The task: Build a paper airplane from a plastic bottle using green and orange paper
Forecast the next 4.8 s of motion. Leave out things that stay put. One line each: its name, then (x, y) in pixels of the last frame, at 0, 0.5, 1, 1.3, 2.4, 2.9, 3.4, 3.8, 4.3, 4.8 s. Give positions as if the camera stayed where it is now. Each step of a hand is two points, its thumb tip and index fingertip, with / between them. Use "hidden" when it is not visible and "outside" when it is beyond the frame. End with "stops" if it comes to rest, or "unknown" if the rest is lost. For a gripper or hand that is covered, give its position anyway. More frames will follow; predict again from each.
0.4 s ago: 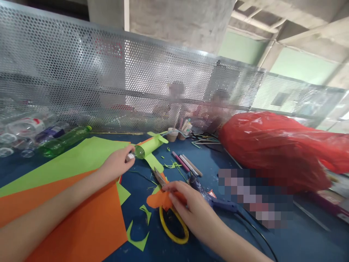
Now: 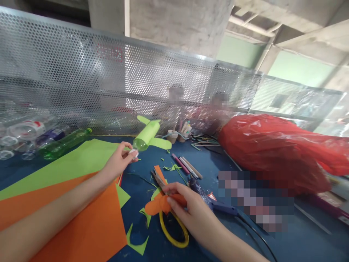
bottle airplane with green paper wings: (147, 135) (171, 157) (172, 151) (166, 151) (160, 153) (154, 157) (155, 159) (159, 159) (144, 153) (141, 152)
orange paper propeller cutout: (161, 204) (166, 198) (166, 205) (167, 204) (165, 197) (162, 207) (162, 224) (156, 235) (155, 231) (155, 231)
scissors with yellow and red handles: (170, 213) (170, 213) (170, 213) (170, 213) (170, 213) (170, 213) (170, 213) (170, 213) (169, 205) (169, 195)
left hand: (137, 151)/(132, 150) (161, 177)/(157, 175) (162, 181)/(165, 178) (165, 186)/(166, 180) (158, 179)/(165, 179) (157, 180)/(162, 175) (159, 182)/(163, 177) (153, 183)/(158, 173) (145, 178)/(150, 171) (146, 175)/(148, 169)
right hand: (171, 199)/(163, 194) (173, 193)/(166, 191) (173, 191)/(169, 194) (174, 191)/(169, 193) (170, 196)/(167, 191) (168, 213)/(166, 213) (179, 221)/(171, 225) (172, 242)/(165, 246) (170, 217)/(170, 201) (173, 205)/(172, 192)

